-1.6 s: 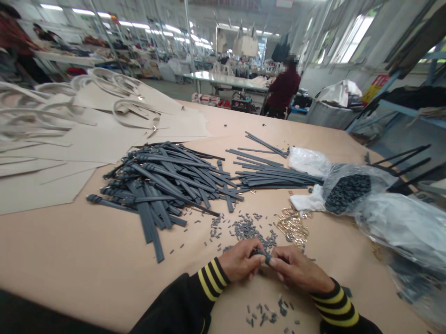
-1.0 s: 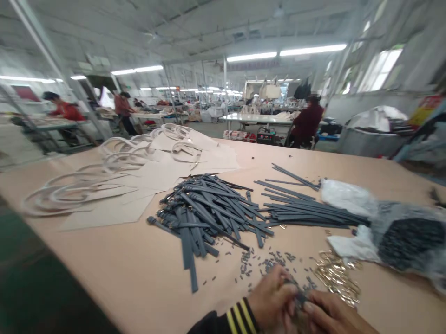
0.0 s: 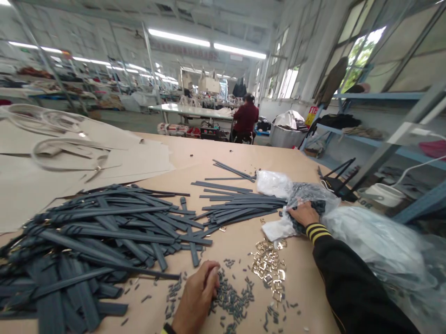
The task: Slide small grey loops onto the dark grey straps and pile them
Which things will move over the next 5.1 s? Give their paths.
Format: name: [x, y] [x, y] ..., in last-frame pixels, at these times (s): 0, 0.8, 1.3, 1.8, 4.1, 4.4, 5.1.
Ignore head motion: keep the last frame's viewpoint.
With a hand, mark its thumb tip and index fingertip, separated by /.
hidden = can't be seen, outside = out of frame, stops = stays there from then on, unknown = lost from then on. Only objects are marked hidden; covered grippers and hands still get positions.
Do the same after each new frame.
handful of dark grey rings: [301, 213] [294, 227] [287, 249] stops
bunch of dark grey straps: [232, 171] [232, 171] [232, 171] hidden [241, 235] stops
left hand: [219, 269]/[222, 269] [207, 258]/[212, 251] [199, 247]/[201, 239] [200, 248]/[201, 236] [195, 249]/[198, 242] unknown
right hand: [288, 207]/[298, 200] [284, 227]/[285, 222] [256, 210]/[258, 203] unknown

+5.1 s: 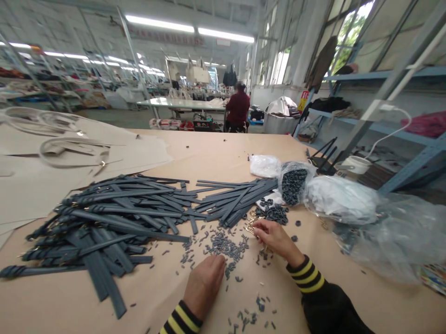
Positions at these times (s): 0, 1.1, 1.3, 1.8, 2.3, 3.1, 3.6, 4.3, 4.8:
gold metal buckle: [251, 227] [225, 264] stops
dark grey strap: hidden [238, 207] [260, 246] [232, 252] [233, 252] [233, 248] [238, 245] [232, 248] [235, 251]
left hand: [224, 263]/[225, 266] [223, 244]/[222, 237] [222, 244]/[224, 247] [222, 241]/[222, 251] [222, 241]/[223, 249] [221, 241]/[223, 247] [223, 244]/[219, 243] [227, 242]/[225, 250] [235, 250]/[237, 252]
right hand: [253, 231]/[249, 230] [247, 206]/[240, 208] [236, 243]/[235, 246] [237, 254]/[235, 257] [236, 256]/[236, 257] [238, 252]/[233, 253] [241, 250]/[239, 247] [236, 254]/[235, 259] [237, 252]/[236, 255]

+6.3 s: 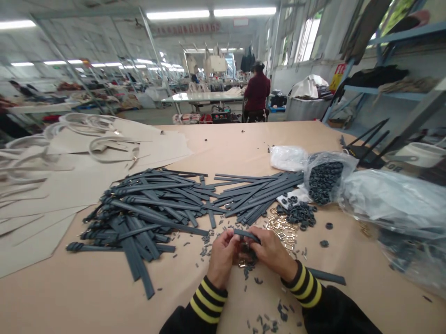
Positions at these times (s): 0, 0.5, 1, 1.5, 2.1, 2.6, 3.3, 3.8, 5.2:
gold metal buckle: [242, 263] [242, 263] [242, 263] [242, 263] [242, 263] [242, 263] [242, 263] [243, 261] [250, 247]
dark grey strap: [252, 237] [250, 239] [255, 248] [256, 249] [252, 253] [247, 251] [255, 245] [258, 242] [254, 238]
left hand: [240, 235]/[239, 237] [241, 239]/[236, 236] [246, 244]/[245, 243] [245, 243]/[249, 242] [246, 247]/[245, 250] [241, 242]/[242, 246] [236, 245]/[238, 243] [239, 264]/[246, 264] [246, 251]/[249, 249]
right hand: [248, 241]/[244, 243] [252, 236]/[253, 245] [260, 246]/[261, 251] [258, 243]/[260, 250] [256, 249]/[256, 254] [250, 251]/[246, 249] [265, 248]/[264, 248] [258, 247]/[259, 249] [252, 249]/[254, 254]

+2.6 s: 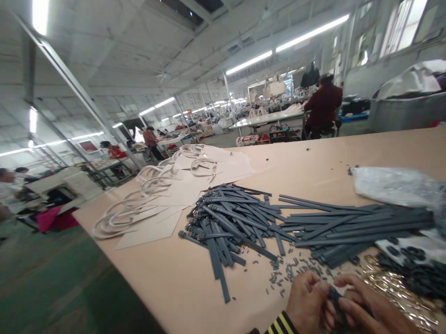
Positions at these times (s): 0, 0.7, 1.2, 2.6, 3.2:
gold metal buckle: [328, 310] [328, 310] [329, 307] [339, 291] [333, 292]
dark grey strap: [336, 297] [350, 294] [354, 292] [347, 283] [348, 286]
left hand: [328, 281]/[325, 287] [320, 282]/[322, 281] [324, 310]/[334, 314] [335, 296]/[340, 296] [334, 285]/[327, 284]
right hand: [341, 299]/[333, 294] [369, 306]/[367, 305] [355, 300]/[356, 303] [346, 297]/[349, 305] [343, 289]/[347, 295]

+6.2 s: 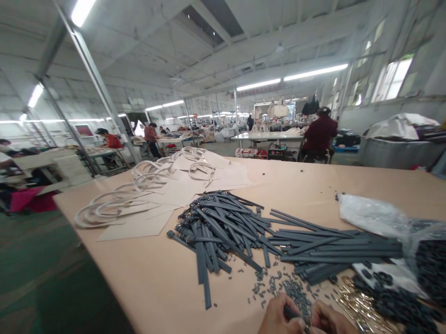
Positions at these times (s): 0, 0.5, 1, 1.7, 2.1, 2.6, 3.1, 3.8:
gold metal buckle: hidden hidden [310, 329] [316, 323] [302, 306] hidden hidden hidden
dark grey strap: [296, 317] [305, 320] outside [321, 330] outside [337, 326] [364, 333] [358, 328]
dark grey ring loop: hidden hidden hidden hidden [334, 273] [331, 306] [322, 323] [321, 325]
left hand: [305, 326]/[297, 315] [295, 303]/[302, 315] outside/[307, 331] [316, 314]/[310, 320] [315, 306]/[311, 320] [313, 304]/[309, 315] [314, 310]/[311, 323] [317, 314]/[317, 330]

